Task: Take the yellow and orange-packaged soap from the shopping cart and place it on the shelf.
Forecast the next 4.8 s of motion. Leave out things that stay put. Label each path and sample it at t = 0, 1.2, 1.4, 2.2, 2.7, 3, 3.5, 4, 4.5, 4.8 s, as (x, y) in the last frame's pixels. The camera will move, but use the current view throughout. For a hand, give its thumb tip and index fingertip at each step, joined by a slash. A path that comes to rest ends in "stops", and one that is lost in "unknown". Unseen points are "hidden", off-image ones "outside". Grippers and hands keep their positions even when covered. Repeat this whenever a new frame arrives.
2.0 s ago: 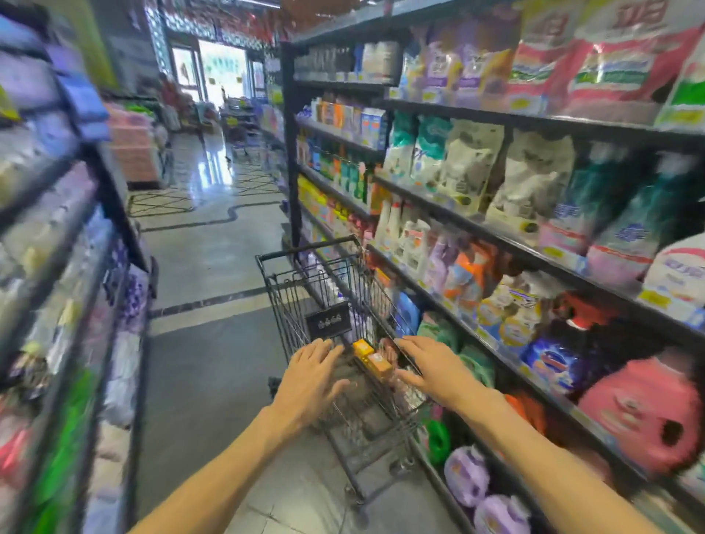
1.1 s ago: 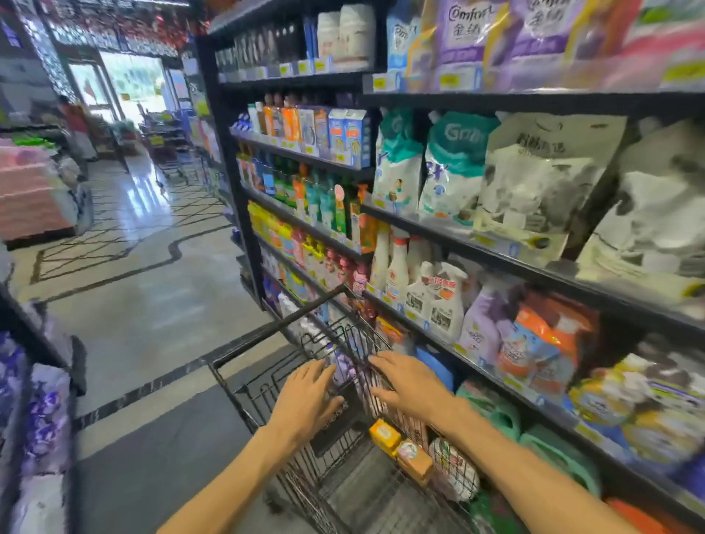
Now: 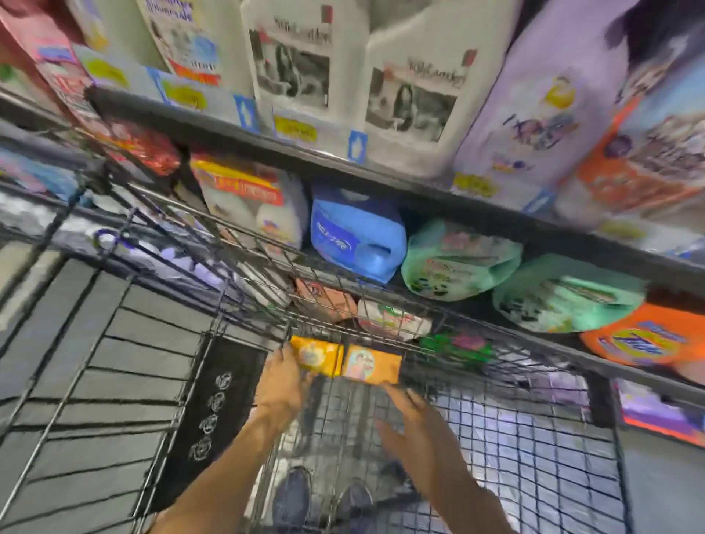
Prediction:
yellow packaged soap bar: (315, 355) (306, 401) (307, 396) outside hidden hidden hidden hidden hidden outside
orange soap box with portrait: (371, 364) (373, 369) (375, 376) outside hidden hidden hidden hidden hidden hidden
left hand: (314, 370)/(290, 351) (305, 413)/(281, 393) (297, 414)/(284, 390) outside unknown
right hand: (377, 418)/(383, 377) (383, 371)/(387, 366) (390, 387)/(393, 375) unknown

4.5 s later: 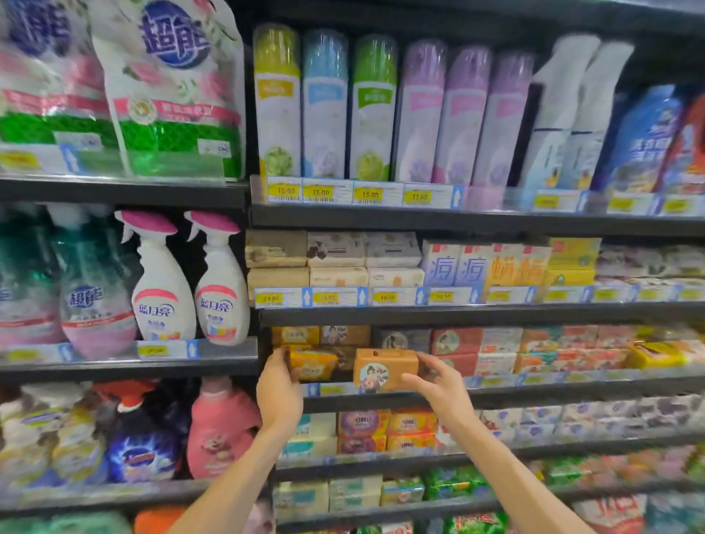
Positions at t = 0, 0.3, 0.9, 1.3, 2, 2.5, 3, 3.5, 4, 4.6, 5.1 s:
yellow packaged soap bar: (313, 364) (309, 367) (301, 365) (301, 364) (291, 364) (294, 364) (294, 364) (294, 364) (294, 364) hidden hidden
orange soap box with portrait: (386, 370) (378, 372) (370, 369) (356, 364) (344, 369) (347, 365) (347, 365) (347, 365) (347, 365) hidden hidden
left hand: (292, 373)/(295, 353) (296, 388)/(292, 356) (315, 392)/(310, 370) (305, 396)/(302, 373) (303, 399)/(301, 375) (307, 393)/(304, 374) (315, 397)/(309, 373) (315, 397)/(310, 373) outside outside unknown
right hand: (404, 378)/(413, 358) (394, 378)/(405, 357) (383, 374)/(396, 352) (367, 365)/(380, 348) (346, 376)/(345, 368) (333, 385)/(339, 368) (336, 388)/(343, 373) (332, 395)/(338, 377) (223, 519)/(222, 501) outside unknown

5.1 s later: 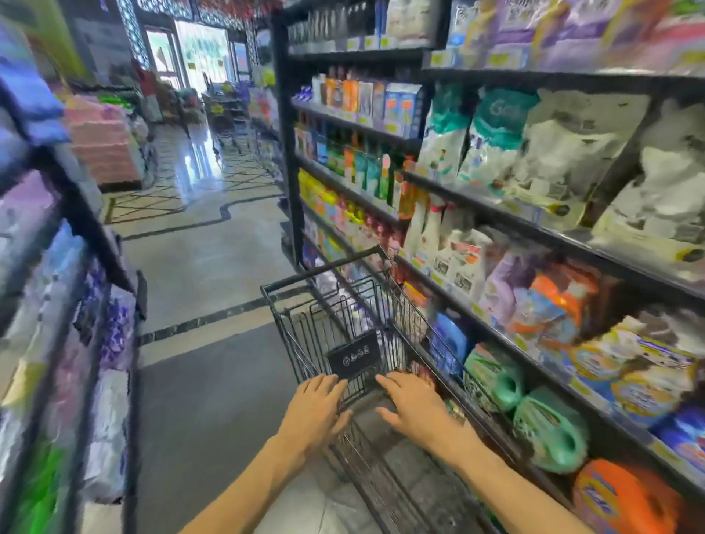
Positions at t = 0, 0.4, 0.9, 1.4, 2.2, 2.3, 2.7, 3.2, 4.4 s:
yellow packaged soap bar: (399, 390) (399, 390) (399, 390) (402, 392) (382, 394) (382, 391) (386, 374) (441, 335) hidden
orange soap box with portrait: (421, 410) (421, 410) (421, 410) (421, 410) (420, 410) (419, 408) (419, 403) (489, 388) hidden
left hand: (349, 419)/(341, 393) (363, 362)/(361, 354) (391, 372)/(390, 366) (403, 394)/(390, 378) (375, 394)/(376, 384) (377, 390)/(377, 381) (379, 375)/(381, 368) (426, 333)/(434, 321) outside
right hand: (375, 406)/(378, 370) (392, 362)/(399, 348) (413, 383)/(424, 382) (410, 419)/(421, 419) (415, 404)/(434, 422) (414, 403)/(426, 419) (421, 415)/(429, 408) (490, 408)/(512, 404) unknown

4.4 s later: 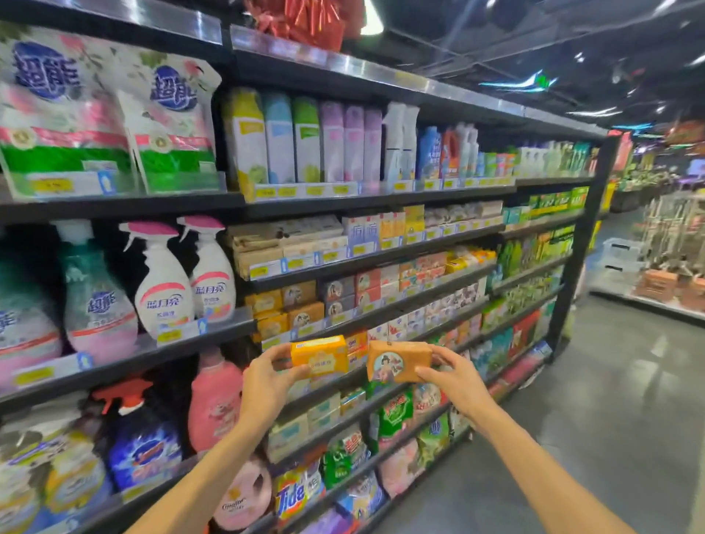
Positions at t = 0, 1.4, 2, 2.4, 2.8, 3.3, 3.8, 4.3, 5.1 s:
yellow packaged soap bar: (319, 357) (302, 289) (304, 283) (300, 282) (290, 283) (298, 281) stops
orange soap box with portrait: (399, 362) (337, 290) (324, 289) (317, 287) stops
left hand: (312, 368)/(300, 350) (274, 318)/(260, 305) (280, 322)/(267, 299) (279, 327)/(269, 304) (287, 331)/(278, 315) (295, 331)/(280, 316) (296, 335)/(288, 318) (302, 336)/(295, 320) (298, 329)/(290, 318)
right hand: (418, 370)/(421, 348) (343, 296)/(344, 285) (329, 296)/(334, 285) (324, 294)/(329, 289) (316, 302)/(319, 294) (306, 322)/(304, 304) (311, 318)/(308, 303) (313, 325)/(310, 316) (310, 321)/(307, 313)

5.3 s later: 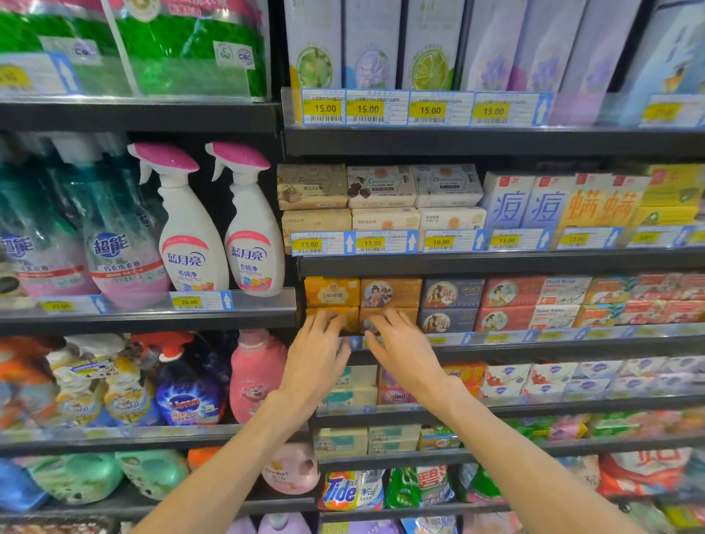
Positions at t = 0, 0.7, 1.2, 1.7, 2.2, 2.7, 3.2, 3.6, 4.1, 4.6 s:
left hand: (344, 339)/(343, 319) (333, 353)/(327, 332) (334, 346)/(331, 331) (339, 366)/(328, 334) (377, 337)/(383, 306) (366, 302)/(362, 271) (353, 296)/(348, 281) (315, 320)/(325, 312) (381, 311)/(384, 291) (430, 301)/(424, 278)
right hand: (370, 332)/(372, 322) (352, 341)/(353, 325) (351, 342)/(352, 325) (375, 337)/(376, 324) (404, 317)/(399, 299) (420, 299)/(433, 284) (412, 299)/(427, 288) (359, 290)/(364, 282) (411, 307)/(422, 293) (478, 295)/(486, 278)

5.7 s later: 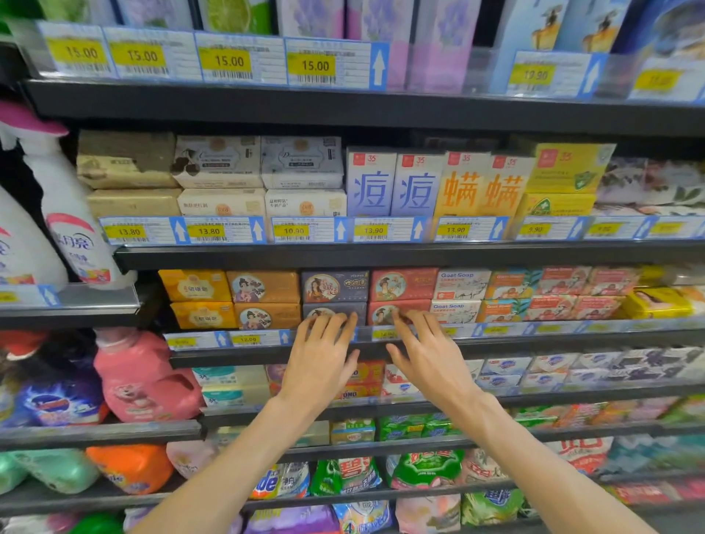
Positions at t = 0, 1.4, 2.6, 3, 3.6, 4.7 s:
left hand: (356, 349)/(349, 315) (334, 327)/(338, 304) (356, 345)/(357, 322) (450, 314)/(452, 295) (469, 334)/(469, 313) (433, 287)/(434, 270)
right hand: (392, 344)/(399, 314) (361, 325)/(354, 309) (412, 335)/(406, 318) (501, 307)/(498, 295) (507, 318)/(495, 308) (482, 279)/(487, 274)

